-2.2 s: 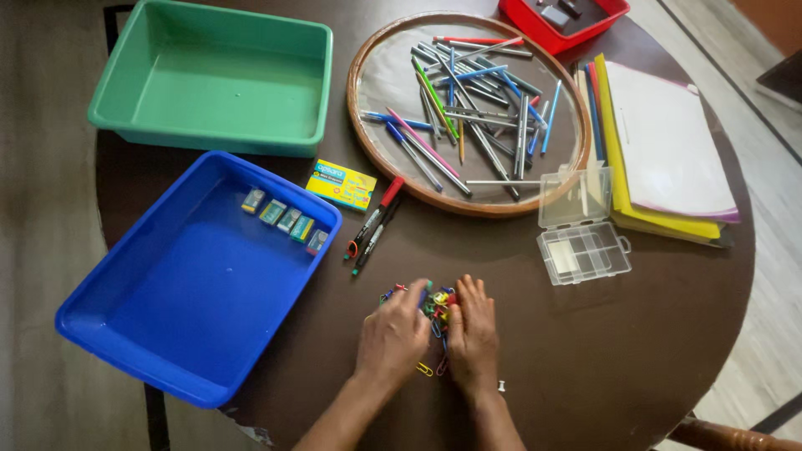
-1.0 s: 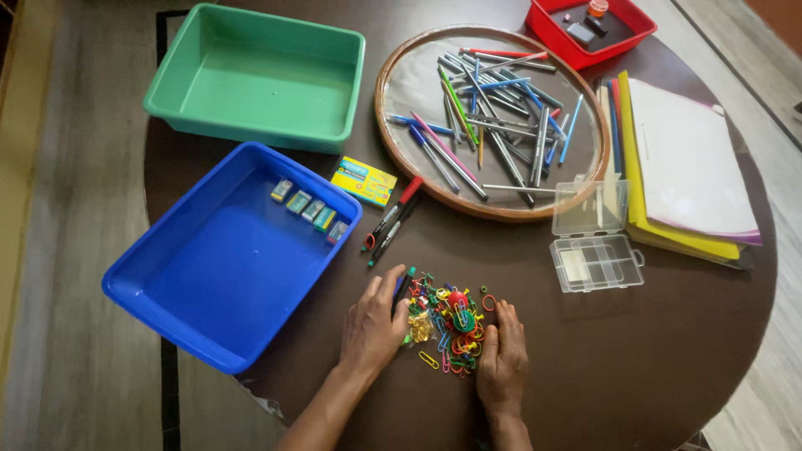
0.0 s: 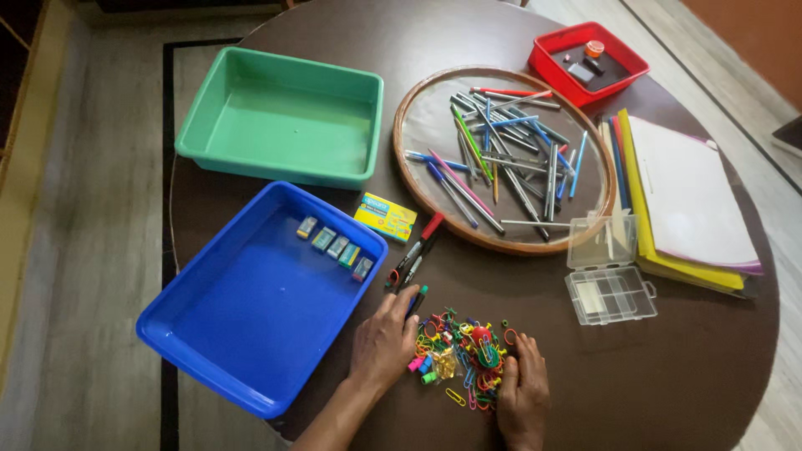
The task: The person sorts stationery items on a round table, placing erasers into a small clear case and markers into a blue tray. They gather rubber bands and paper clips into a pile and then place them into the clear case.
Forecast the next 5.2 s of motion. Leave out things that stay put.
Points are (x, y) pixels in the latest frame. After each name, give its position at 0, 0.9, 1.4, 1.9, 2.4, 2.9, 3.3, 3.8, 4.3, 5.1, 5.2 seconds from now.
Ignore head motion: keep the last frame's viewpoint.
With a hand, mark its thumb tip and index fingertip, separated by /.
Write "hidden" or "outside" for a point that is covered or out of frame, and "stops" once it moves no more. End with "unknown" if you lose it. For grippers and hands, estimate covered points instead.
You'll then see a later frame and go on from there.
blue-capped marker: (412, 306) (416, 300) (428, 291) (415, 282) (412, 276) (412, 287) (400, 279) (405, 271) (417, 271) (401, 298) (399, 295)
green-capped marker: (420, 297) (425, 291) (448, 273) (440, 292) (452, 289) (420, 293) (403, 284) (407, 277) (422, 252) hidden hidden
pile of colorful rubber bands and paper clips: (462, 358) (449, 349) (455, 355) (455, 355) (455, 355) (455, 355) (455, 355) (456, 344) (440, 330) (442, 361) (441, 359)
left hand: (415, 317)/(413, 286) (419, 313)/(416, 274) (440, 299)/(435, 278) (423, 283)/(411, 271) (416, 279)/(398, 257) (417, 295)/(415, 269) (406, 305)/(394, 270) (407, 290)/(397, 264) (413, 293)/(405, 264) (392, 327)/(380, 300) (391, 324)/(380, 301)
right hand: (514, 359)/(517, 336) (488, 340)/(496, 316) (458, 281)/(457, 258) (440, 280)/(446, 260) (448, 274)/(447, 264) (419, 284)/(414, 276) (435, 303)/(440, 286) (467, 403)/(461, 375) (450, 370)/(445, 326) (439, 326)/(428, 289) (438, 323)/(428, 287)

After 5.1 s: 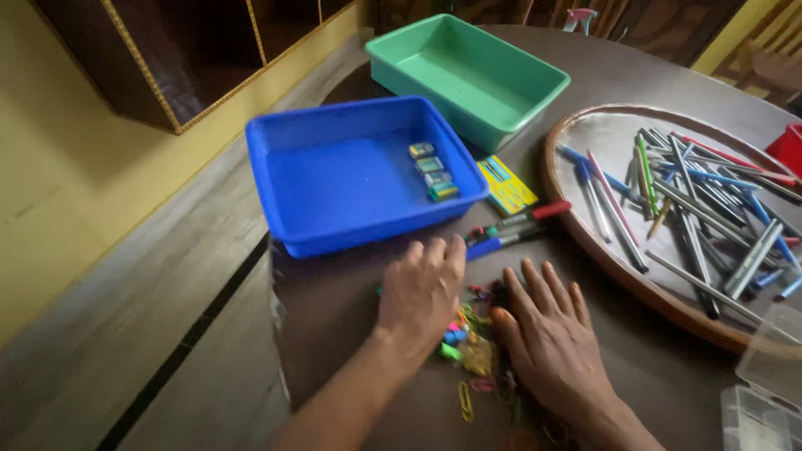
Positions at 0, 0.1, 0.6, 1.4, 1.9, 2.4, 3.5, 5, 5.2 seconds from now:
blue-capped marker: (476, 252) (494, 276) (536, 289) (579, 351) (686, 397) (745, 420) (689, 381) hidden (479, 297)
green-capped marker: hidden hidden hidden hidden (547, 273) (573, 280) (557, 273) hidden (476, 289)
pile of colorful rubber bands and paper clips: (480, 341) (478, 337) (475, 333) (495, 329) (511, 342) (524, 341) (510, 346) (517, 338) (517, 338)
left hand: (447, 278)/(453, 237) (447, 273)/(452, 239) (449, 267)/(452, 245) (468, 273)/(471, 251) (520, 299)/(526, 276) (546, 311)/(552, 292) (541, 299)/(534, 288) (498, 267)/(501, 242) (455, 231)/(437, 205)
right hand: (501, 315)/(513, 267) (501, 311)/(514, 266) (490, 295)/(505, 261) (540, 327)/(559, 286) (551, 355)/(589, 303) (557, 357)/(610, 306) (561, 327)/(557, 300) (502, 280)/(499, 240) (490, 250)/(481, 229)

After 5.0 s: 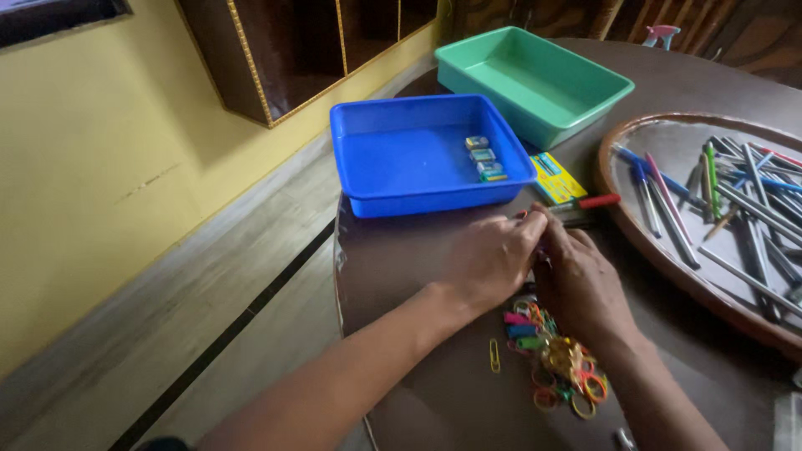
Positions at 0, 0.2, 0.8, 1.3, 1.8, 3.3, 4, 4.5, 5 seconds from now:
blue-capped marker: hidden (513, 218) (510, 168) (461, 161) (449, 179) (459, 154) stops
green-capped marker: hidden (514, 286) (514, 286) (514, 286) (514, 286) (527, 258) (515, 147) (428, 162) (437, 162)
blue plastic tray: (429, 155) (429, 155) (413, 162) (408, 163) (422, 170) stops
left hand: (534, 245)/(539, 223) (495, 204)/(480, 180) (449, 209)/(451, 209) (435, 173)/(445, 162) (439, 196)/(442, 197) (506, 243)/(512, 239) (457, 146)/(467, 122) (428, 196)/(434, 189) (431, 202)/(436, 201)
right hand: (537, 261)/(538, 222) (528, 232)/(521, 212) (530, 191)/(528, 175) (481, 183)/(469, 163) (462, 186)/(464, 172) (526, 229)/(527, 221) (524, 185)/(532, 164) (440, 183)/(448, 180) (465, 189)/(458, 181)

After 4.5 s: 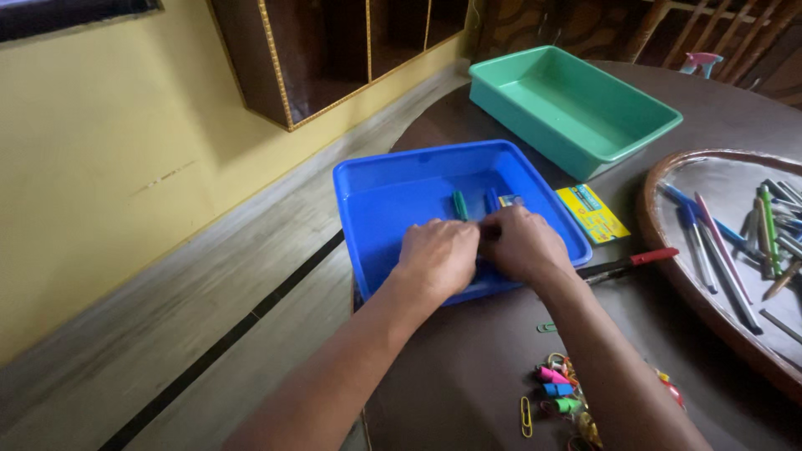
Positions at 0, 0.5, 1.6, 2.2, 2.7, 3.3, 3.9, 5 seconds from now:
green-capped marker: (464, 213) (477, 219) (487, 219) stops
red-capped marker: (627, 262) (627, 262) (665, 216) (457, 212) (473, 209) (480, 215) (466, 214) (468, 210)
black marker: (601, 277) (601, 277) (601, 277) (601, 277) (601, 277) (601, 277) (601, 294) (623, 244)
left hand: (461, 251)/(468, 241) (464, 257)/(469, 255) (608, 267)/(610, 229) (472, 245)/(473, 241) (480, 258)/(486, 245) (475, 270)/(484, 266) (491, 273)/(503, 266) (502, 239)/(510, 236)
right hand: (475, 235)/(483, 230) (503, 243)/(494, 232) (618, 238)/(609, 212) (494, 256)/(488, 252) (500, 253)/(495, 254) (583, 243)/(577, 233) (601, 304)/(593, 264) (607, 245)/(586, 214)

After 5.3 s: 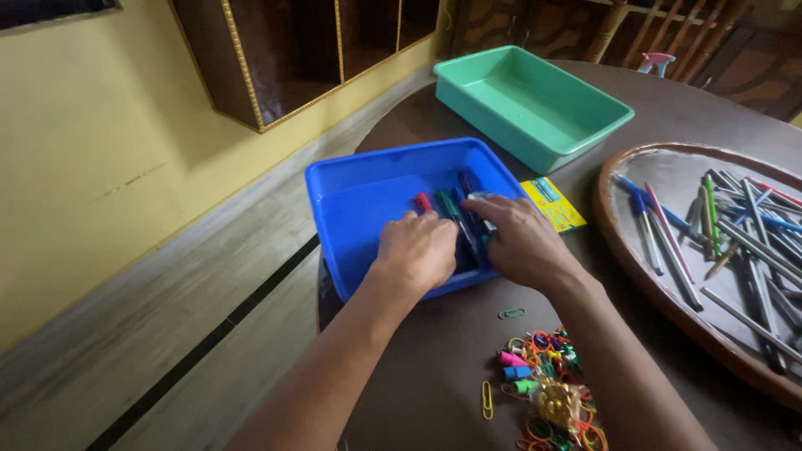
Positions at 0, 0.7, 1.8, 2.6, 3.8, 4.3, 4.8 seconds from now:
red-capped marker: (426, 207) (429, 206) (437, 222) stops
black marker: (476, 210) (463, 221) (458, 216) stops
pile of colorful rubber bands and paper clips: (548, 390) (548, 390) (592, 430) (580, 416) (570, 404) (566, 406) (563, 408)
left hand: (439, 249)/(440, 244) (440, 246)/(446, 240) (585, 374)/(588, 357) outside/(594, 342) outside/(623, 363) outside/(630, 364) (593, 293)/(599, 252)
right hand: (501, 238)/(465, 201) (514, 236)/(488, 227) (622, 370)/(618, 359) (622, 396)/(610, 357) (636, 433)/(639, 377) (648, 445)/(651, 389) (598, 306)/(590, 279)

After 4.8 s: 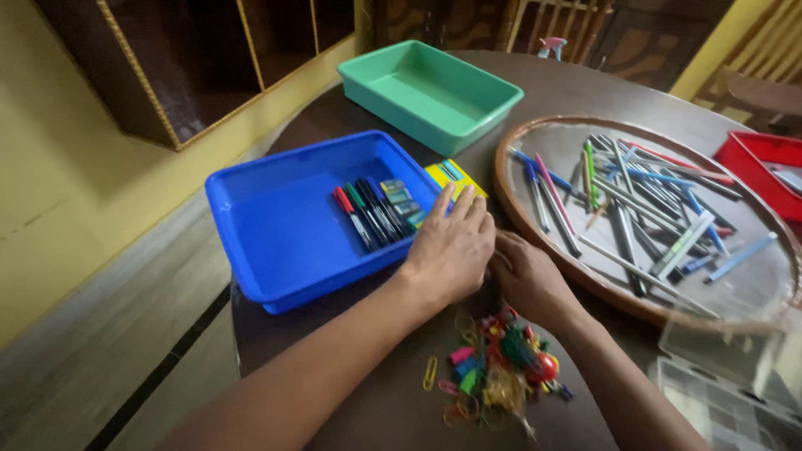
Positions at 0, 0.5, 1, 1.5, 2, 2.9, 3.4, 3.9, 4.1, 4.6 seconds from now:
small yellow box: (456, 183) (460, 188) (489, 253) (496, 211) (339, 206) (306, 189) (308, 186) (280, 183) (289, 190) (289, 190)
left hand: (480, 247)/(482, 211) (469, 229)/(463, 208) (475, 243)/(479, 225) (460, 206)/(481, 178) (310, 210)/(319, 203) (296, 210)/(284, 197) (285, 197)/(287, 192) (319, 199)/(311, 197) (336, 203)/(331, 188) (419, 232)/(416, 203)
right hand: (488, 258)/(482, 237) (465, 246)/(462, 225) (475, 262)/(485, 232) (469, 210)/(487, 197) (303, 217)/(333, 209) (328, 229)/(340, 217) (327, 228)/(342, 216) (331, 212)/(339, 202) (358, 213)/(355, 180) (433, 245)/(432, 203)

